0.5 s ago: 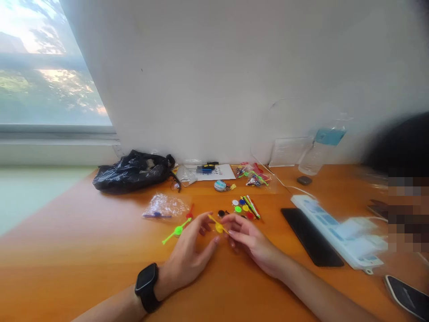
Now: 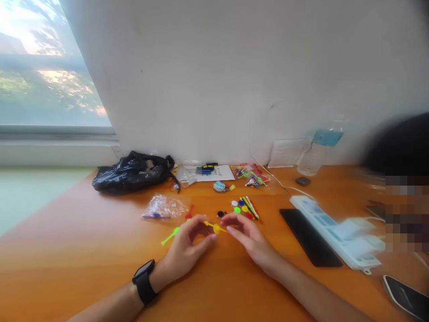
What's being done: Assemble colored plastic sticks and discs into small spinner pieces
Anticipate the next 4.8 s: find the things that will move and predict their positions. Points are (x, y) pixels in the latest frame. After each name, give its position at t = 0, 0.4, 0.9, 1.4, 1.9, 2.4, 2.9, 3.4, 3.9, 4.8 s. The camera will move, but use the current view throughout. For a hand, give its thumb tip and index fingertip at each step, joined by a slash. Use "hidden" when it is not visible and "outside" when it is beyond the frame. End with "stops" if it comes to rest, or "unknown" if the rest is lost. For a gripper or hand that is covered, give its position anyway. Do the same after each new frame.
yellow stick-and-disc spinner: (217, 228) (215, 226) (211, 220) (208, 218) (210, 221) (209, 222) (204, 219) stops
left hand: (216, 235)/(215, 228) (214, 231)/(211, 231) (210, 227)/(208, 227) (206, 224)/(204, 226) (205, 227)/(205, 230) (202, 225)/(200, 211) (217, 254)/(224, 225) (215, 247)/(214, 218) (226, 290)/(250, 264) (236, 320)/(252, 279)
right hand: (228, 225)/(224, 221) (234, 214)/(230, 209) (240, 212)/(251, 242) (234, 217)/(235, 239) (233, 220)/(233, 242) (234, 218)/(232, 240) (235, 218)/(237, 222) (235, 226)/(234, 223) (239, 226)/(240, 230) (238, 223)/(238, 227)

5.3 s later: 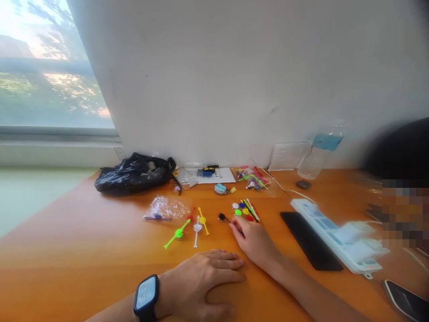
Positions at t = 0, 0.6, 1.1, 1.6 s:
black plastic stick: (229, 221) (228, 222) (229, 222) (228, 237)
black plastic disc: (221, 216) (223, 221) (224, 221) (222, 241)
left hand: outside/(255, 282) outside/(252, 283) outside/(252, 282) (229, 291)/(233, 290)
right hand: (234, 224)/(233, 229) (235, 224)/(235, 231) (236, 224)/(234, 229) (236, 234)/(237, 243)

